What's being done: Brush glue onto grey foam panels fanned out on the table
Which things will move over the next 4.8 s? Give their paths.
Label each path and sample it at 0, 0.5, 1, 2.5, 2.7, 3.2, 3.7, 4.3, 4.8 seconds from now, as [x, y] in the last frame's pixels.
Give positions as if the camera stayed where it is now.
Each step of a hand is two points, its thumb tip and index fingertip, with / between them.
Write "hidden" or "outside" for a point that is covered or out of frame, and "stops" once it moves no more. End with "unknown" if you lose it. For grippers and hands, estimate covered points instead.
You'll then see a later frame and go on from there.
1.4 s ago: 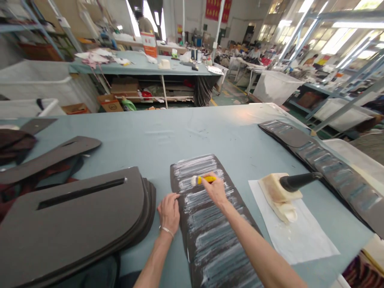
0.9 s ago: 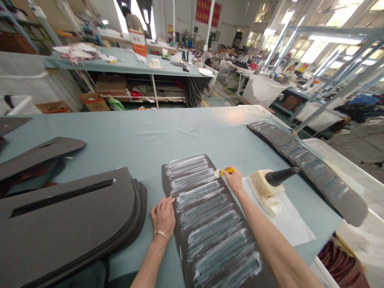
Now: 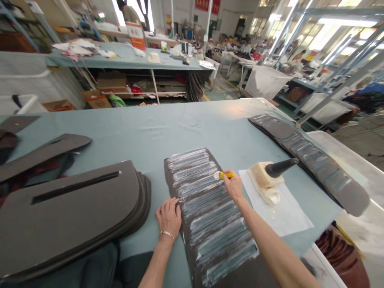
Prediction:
yellow-handled glue brush: [224, 175] [207, 190] [235, 182] [238, 215] [207, 243] [244, 229] [252, 245] [232, 260] [261, 246]
left hand: [178, 207]/[179, 200] [180, 218]/[183, 209] [179, 218]/[182, 208] [186, 246]/[183, 235] [195, 263]/[194, 250] [191, 268]/[189, 253] outside/[201, 277] outside/[200, 280] outside/[201, 280]
right hand: [223, 175]/[222, 175] [208, 190]/[206, 190] [234, 181]/[233, 181] [238, 216]/[237, 214] [211, 243]/[208, 241] [246, 230]/[244, 228] [256, 249]/[251, 245] [228, 267]/[224, 265] [264, 246]/[261, 243]

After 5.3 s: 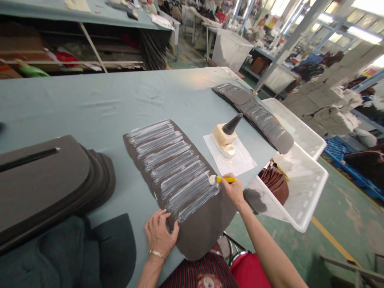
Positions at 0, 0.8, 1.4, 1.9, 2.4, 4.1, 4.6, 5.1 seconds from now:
yellow-handled glue brush: [223, 179] [224, 168] [226, 174] [214, 156] [210, 153] [307, 135] [284, 82] [265, 81]
fanned bunch of grey foam panels: [198, 206] [194, 205] [197, 207] [193, 199] [193, 198] [282, 167] [278, 112] [260, 106]
left hand: [174, 221]/[170, 216] [171, 220]/[165, 214] [169, 218]/[163, 212] [151, 190]/[141, 188] [165, 198]/[146, 189] [264, 167]/[262, 153] [266, 111]/[263, 104] [253, 105]/[250, 101]
right hand: [220, 180]/[220, 181] [217, 178]/[216, 174] [219, 186]/[219, 179] [206, 167]/[206, 161] [206, 166]/[204, 159] [296, 146]/[293, 145] [281, 92]/[278, 92] [263, 90]/[263, 88]

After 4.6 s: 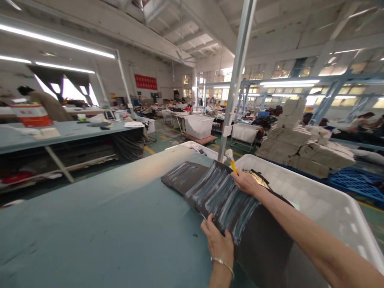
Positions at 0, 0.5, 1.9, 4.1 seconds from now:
yellow-handled glue brush: [232, 163] [216, 159] hidden outside
fanned bunch of grey foam panels: [246, 220] [221, 193] [211, 197] [211, 197]
left hand: [222, 230]/[212, 216] [208, 201]/[202, 193] unknown
right hand: [235, 179]/[233, 178] [218, 169]/[217, 166] unknown

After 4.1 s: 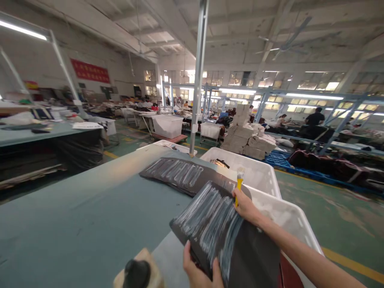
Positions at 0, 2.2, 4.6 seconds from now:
yellow-handled glue brush: [239, 185] [222, 225] hidden
fanned bunch of grey foam panels: [223, 236] [236, 192] hidden
right hand: [237, 204]/[234, 198] [220, 235]/[220, 239] unknown

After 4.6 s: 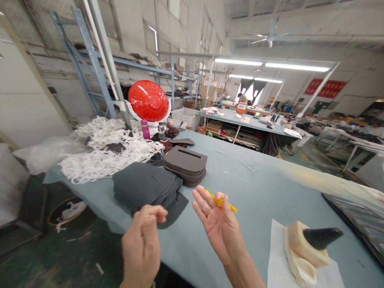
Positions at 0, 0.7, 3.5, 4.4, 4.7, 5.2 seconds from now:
yellow-handled glue brush: [218, 202] [187, 221] [187, 220] [199, 235] [203, 229] [223, 241]
left hand: [154, 221]/[161, 212] [151, 212]/[160, 217] [171, 258]/[174, 241] [145, 241]/[145, 237] [171, 207]/[180, 201] [180, 196]/[184, 203]
right hand: [228, 194]/[218, 199] [185, 226]/[184, 229] [176, 225]/[175, 223] [187, 253]/[186, 249] [187, 240]/[195, 231] [204, 253]/[213, 246]

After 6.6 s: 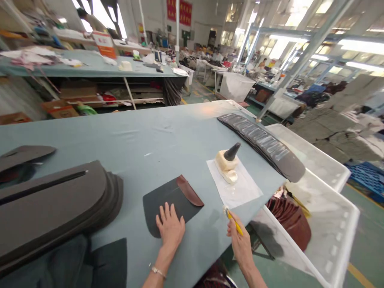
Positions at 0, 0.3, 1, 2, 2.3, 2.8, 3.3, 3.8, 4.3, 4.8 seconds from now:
yellow-handled glue brush: [233, 221] [249, 201] [243, 186] hidden hidden hidden hidden hidden hidden hidden
dark fabric piece with brown reverse: [172, 205] [175, 203] [182, 195] [182, 195] [182, 195] hidden hidden hidden hidden hidden
left hand: [181, 216]/[175, 204] [192, 198]/[190, 200] [206, 186]/[202, 189] [189, 220]/[191, 223] outside unknown
right hand: [232, 221]/[230, 213] [250, 201]/[246, 195] [249, 185]/[250, 193] unknown

